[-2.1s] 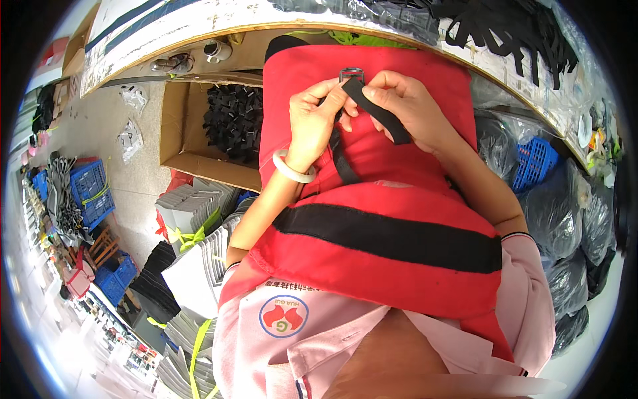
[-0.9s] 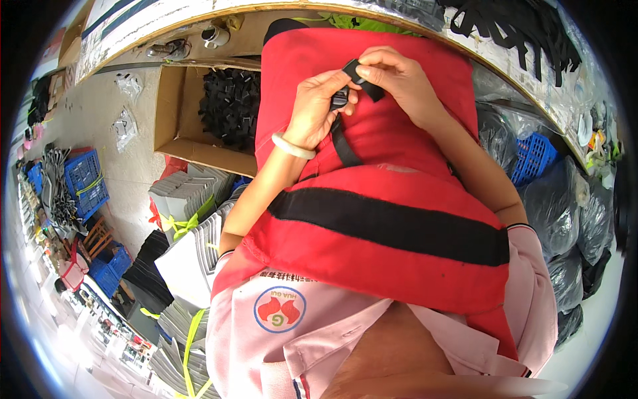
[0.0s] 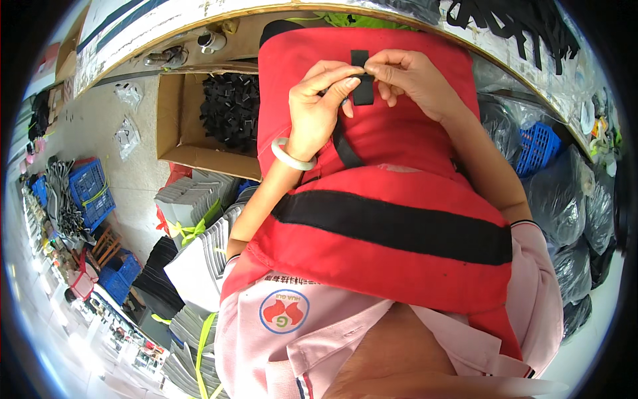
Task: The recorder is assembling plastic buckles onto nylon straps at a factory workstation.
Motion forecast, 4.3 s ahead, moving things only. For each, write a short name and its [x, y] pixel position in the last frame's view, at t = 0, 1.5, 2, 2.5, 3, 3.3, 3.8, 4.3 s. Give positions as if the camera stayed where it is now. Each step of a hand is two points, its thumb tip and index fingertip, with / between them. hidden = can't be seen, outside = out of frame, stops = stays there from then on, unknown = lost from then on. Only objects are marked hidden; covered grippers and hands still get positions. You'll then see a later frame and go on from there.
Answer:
black nylon strap: hidden [497, 40] [366, 87] [373, 83] [372, 89] [361, 66] [353, 75] [356, 95]
black plastic buckle: hidden [321, 73] [337, 66] [341, 62] [344, 67] [344, 57] [351, 66] [356, 82]
black plastic buckle: hidden hidden hidden hidden [328, 99] [323, 94] [314, 85] [316, 97]
left hand: [355, 82]/[360, 71] [324, 76]/[328, 56] [346, 79]/[354, 83] [347, 72]/[350, 74] [334, 64]/[349, 69] [338, 58]/[346, 56] [347, 77]/[349, 64] [351, 90]/[355, 78]
right hand: [374, 66]/[366, 72] [474, 37]/[477, 39] [362, 70]/[360, 84] [366, 56]/[361, 72] [361, 59]/[355, 62] [369, 63]/[368, 65] [367, 60]/[359, 67] [364, 69]/[358, 75]

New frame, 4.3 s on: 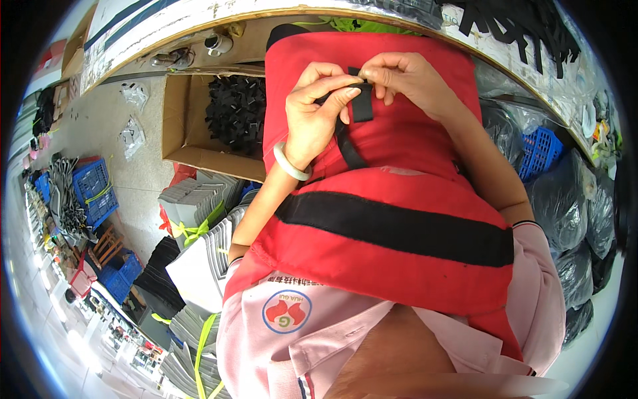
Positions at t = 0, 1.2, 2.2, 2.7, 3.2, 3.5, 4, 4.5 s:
black nylon strap: [361, 98] [359, 106] [359, 107] [332, 104] hidden hidden hidden hidden
black plastic buckle: [361, 85] [364, 97] [363, 101] [334, 119] hidden hidden hidden hidden
black plastic buckle: [322, 99] hidden hidden hidden [271, 128] [324, 111] [332, 109] hidden
left hand: [356, 93]/[359, 81] [355, 101]/[360, 93] [356, 108]/[359, 99] [313, 117]/[315, 107] [262, 106]/[267, 95] [317, 99]/[323, 87] [335, 99]/[346, 89] [359, 86]/[368, 81]
right hand: [369, 72]/[363, 78] [369, 87]/[365, 95] [368, 90]/[362, 94] [347, 77]/[343, 69] [360, 298]/[348, 296] [316, 355]/[308, 350] [416, 119]/[398, 117] [448, 1]/outside

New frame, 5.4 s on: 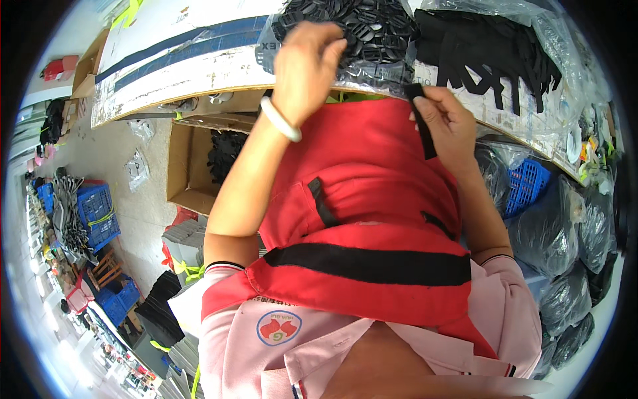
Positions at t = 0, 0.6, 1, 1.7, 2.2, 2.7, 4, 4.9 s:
black nylon strap: [422, 120] [397, 130] [407, 121] [414, 58] [398, 67] [400, 124] [374, 155] [348, 136]
black plastic buckle: hidden hidden hidden hidden [368, 32] [359, 96] [339, 130] [336, 128]
handful of black plastic buckles: hidden [336, 4] [329, 21] [342, 39] [343, 34] [339, 120] [323, 145] [326, 157]
left hand: [351, 50]/[338, 31] [356, 8]/outside [335, 0]/[345, 9] [349, 11]/[368, 16] [334, 5]/[363, 12] [341, 89]/[358, 95] [339, 140]/[336, 132] [331, 133]/[337, 130]
right hand: [418, 102]/[415, 94] [393, 115]/[391, 107] [401, 91]/[389, 76] [398, 24]/[391, 30] [390, 32]/[381, 35] [376, 87]/[369, 89] [356, 125]/[351, 118] [351, 133]/[349, 130]

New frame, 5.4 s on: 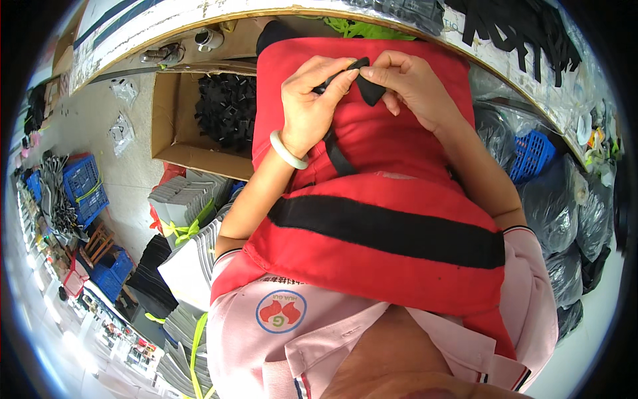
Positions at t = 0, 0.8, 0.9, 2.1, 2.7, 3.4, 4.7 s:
black nylon strap: [369, 85] [363, 95] [353, 85] hidden hidden hidden hidden
black plastic buckle: [360, 65] [367, 95] [362, 105] hidden hidden hidden hidden
handful of black plastic buckles: [321, 88] hidden hidden hidden [340, 94] [347, 82] hidden
black nylon strap: hidden hidden hidden hidden hidden [400, 83] [367, 91]
black plastic buckle: hidden hidden hidden [355, 99] [360, 58] [368, 56] [369, 73]
left hand: [353, 78]/[351, 64] [356, 107]/[362, 94] [344, 113]/[351, 101] [344, 97]/[354, 83] [351, 61]/[363, 69] [368, 70]/[369, 56] [357, 80]/[361, 69]
right hand: [367, 70]/[372, 81] [368, 74]/[369, 73] [352, 72]/[354, 72] [365, 92]/[360, 106] [495, 20]/[492, 16] [393, 55]/[380, 62] [383, 68]/[378, 79]

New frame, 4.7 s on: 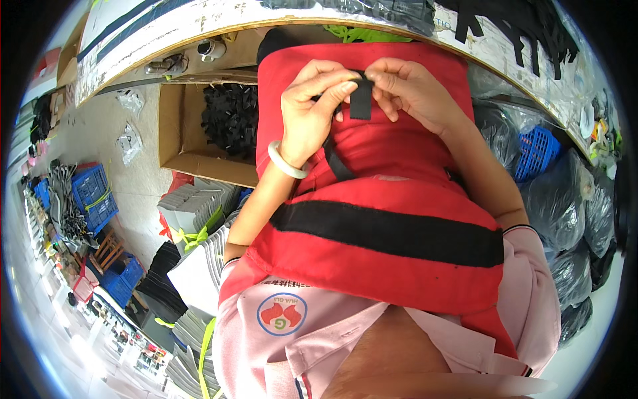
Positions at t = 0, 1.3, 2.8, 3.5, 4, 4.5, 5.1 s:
handful of black plastic buckles: hidden hidden [331, 111] [328, 89] [339, 104] [321, 92] hidden
black nylon strap: hidden hidden [466, 35] [395, 100] [377, 93] [367, 88] [362, 105]
black plastic buckle: hidden hidden [351, 77] [357, 68] [364, 72] [359, 71] [365, 104]
left hand: [351, 86]/[354, 76] [266, 137]/[252, 102] [343, 80]/[349, 91] [356, 82]/[353, 73] [347, 74]/[356, 74] [352, 79]/[353, 70] [354, 109]/[358, 99]
right hand: [375, 73]/[372, 84] [323, 112]/[315, 110] [456, 11]/[451, 13] [380, 69]/[370, 81] [373, 72]/[371, 69] [367, 80]/[377, 96] [371, 80]/[367, 80]

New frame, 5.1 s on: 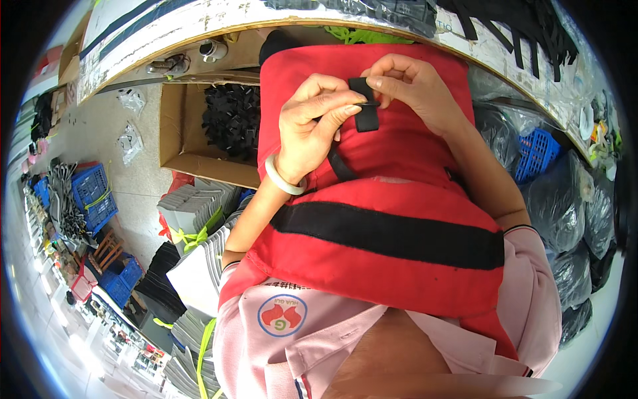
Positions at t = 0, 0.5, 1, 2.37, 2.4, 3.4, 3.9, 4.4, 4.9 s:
handful of black plastic buckles: hidden hidden [326, 124] [341, 103] [342, 103] [340, 105] [327, 98] hidden hidden
black nylon strap: [364, 105] [273, 107] hidden hidden hidden hidden hidden hidden hidden
black plastic buckle: [367, 104] [270, 126] hidden hidden hidden hidden hidden hidden hidden
black nylon strap: hidden hidden hidden [421, 77] [407, 90] [376, 95] [360, 87] [357, 95] [356, 91]
black plastic buckle: hidden hidden hidden [358, 71] [360, 69] [360, 75] [351, 67] [358, 88] [359, 102]
left hand: [356, 109]/[360, 99] [252, 131]/[253, 117] [329, 90]/[337, 76] [350, 75]/[362, 80] [352, 74]/[364, 78] [347, 74]/[356, 77] [343, 74]/[344, 67] [350, 92]/[351, 83] [350, 107]/[354, 98]
right hand: [373, 81]/[368, 81] [331, 104]/[321, 91] [340, 106]/[339, 107] [426, 43]/[420, 50] [407, 58]/[402, 67] [371, 74]/[367, 72] [366, 87]/[371, 101] [372, 75]/[365, 86] [369, 76]/[366, 78]

